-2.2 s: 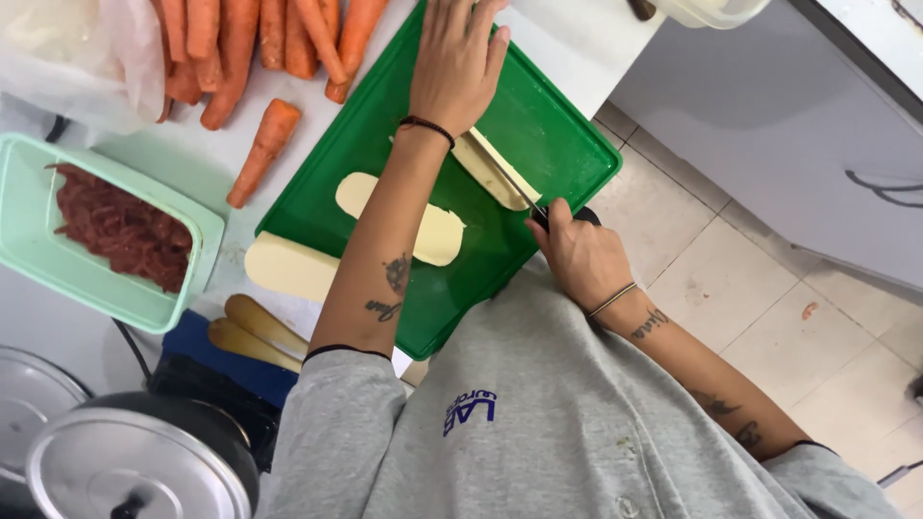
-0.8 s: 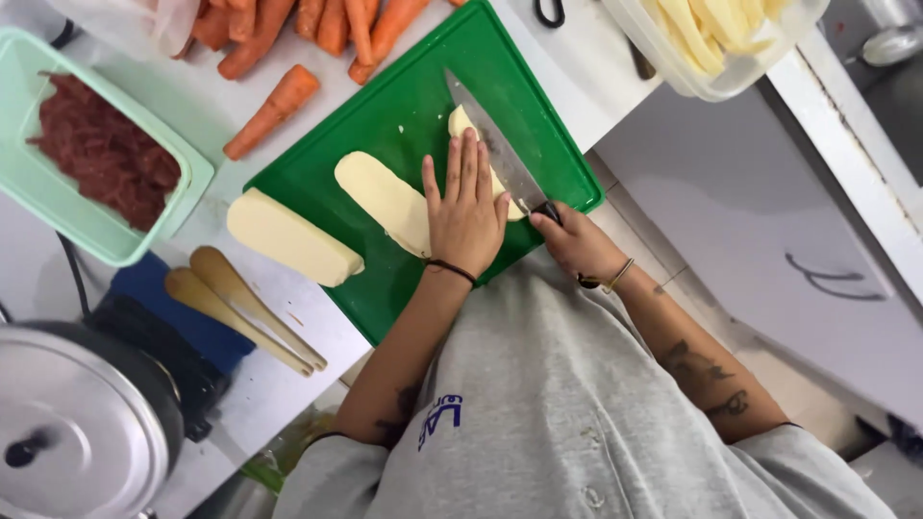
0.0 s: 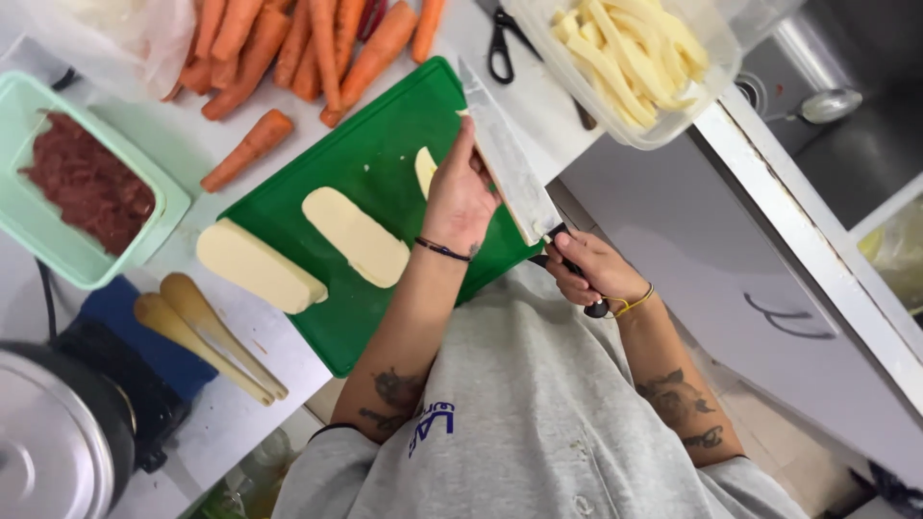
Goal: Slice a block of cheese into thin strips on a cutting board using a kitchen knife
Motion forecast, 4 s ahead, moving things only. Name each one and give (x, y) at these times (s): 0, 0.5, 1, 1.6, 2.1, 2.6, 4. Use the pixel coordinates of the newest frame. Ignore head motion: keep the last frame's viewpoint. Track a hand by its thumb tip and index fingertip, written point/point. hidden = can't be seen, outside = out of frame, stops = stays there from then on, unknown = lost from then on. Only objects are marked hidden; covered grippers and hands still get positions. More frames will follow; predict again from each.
kitchen knife with black handle: (522, 187) (566, 190) (847, 184) (668, 198) (462, 210) (454, 215) (473, 213)
thin cheese strip: (483, 161) (517, 157) (570, 28) hidden hidden hidden hidden
left hand: (468, 113)/(489, 124) (488, 112)/(526, 122) outside/(589, 0) (465, 15)/(497, 10) (390, 89)/(413, 81) (485, 110)/(479, 99) (434, 184)/(416, 154)
right hand: (560, 234)/(558, 258) (597, 252)/(585, 271) (785, 256)/(739, 263) (656, 255)/(658, 277) (481, 276)/(505, 279) (472, 273)/(498, 279) (491, 257)/(494, 269)

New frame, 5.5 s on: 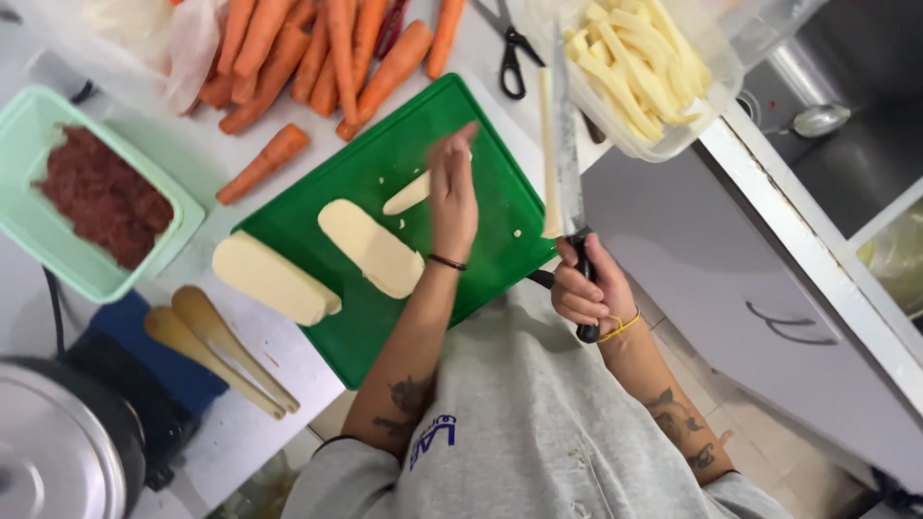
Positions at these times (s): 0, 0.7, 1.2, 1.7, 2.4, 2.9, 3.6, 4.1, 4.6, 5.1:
kitchen knife with black handle: (571, 180) (566, 207) (689, 184) (661, 178) (885, 242) (680, 183) (499, 196) (524, 190) (483, 196) (481, 195)
thin cheese strip: (549, 156) (536, 166) (621, 163) (600, 169) (632, 90) hidden hidden hidden hidden hidden
narrow cheese slice: (411, 193) (411, 193) (411, 193) (411, 193) (425, 181) (436, 171) (462, 186) stops
left hand: (456, 142)/(469, 121) (525, 117)/(551, 113) (519, 137)/(555, 130) (600, 163)/(621, 151) (567, 68)/(615, 43) (442, 184)/(437, 161) (425, 223)/(420, 199) (437, 186)/(423, 154) (454, 215)/(446, 191) (415, 165)/(407, 136)
right hand: (592, 235)/(573, 257) (586, 275)/(572, 285) (668, 260)/(636, 266) (658, 258)/(632, 268) (794, 298)/(763, 301) (656, 255)/(646, 272) (529, 256)/(558, 249) (545, 247)/(574, 248) (505, 248)/(532, 248) (503, 247)/(534, 254)

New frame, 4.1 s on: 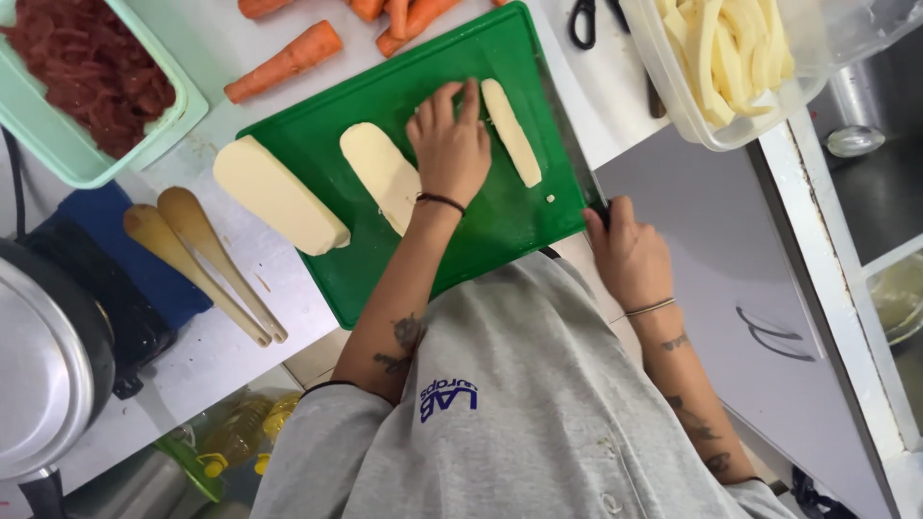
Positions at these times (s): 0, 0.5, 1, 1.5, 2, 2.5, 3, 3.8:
kitchen knife with black handle: (574, 150) (531, 148) (527, 146) (526, 149) (525, 153) (526, 156) (547, 164) (542, 154)
narrow cheese slice: (512, 133) (512, 133) (512, 133) (512, 133) (512, 133) (512, 133) (534, 120) (523, 134)
left hand: (478, 127)/(472, 87) (491, 163)/(488, 135) (467, 97)/(464, 61) (494, 42)/(500, 3) (570, 56)/(567, 12) (577, 60)/(585, 17) (470, 76)/(492, 69) (485, 58)/(508, 64)
right hand: (583, 216)/(611, 223) (543, 210)/(571, 214) (538, 208)/(571, 221) (535, 210)/(568, 222) (529, 205)/(564, 220) (524, 205)/(558, 213) (568, 198)/(558, 227) (558, 220)/(566, 242)

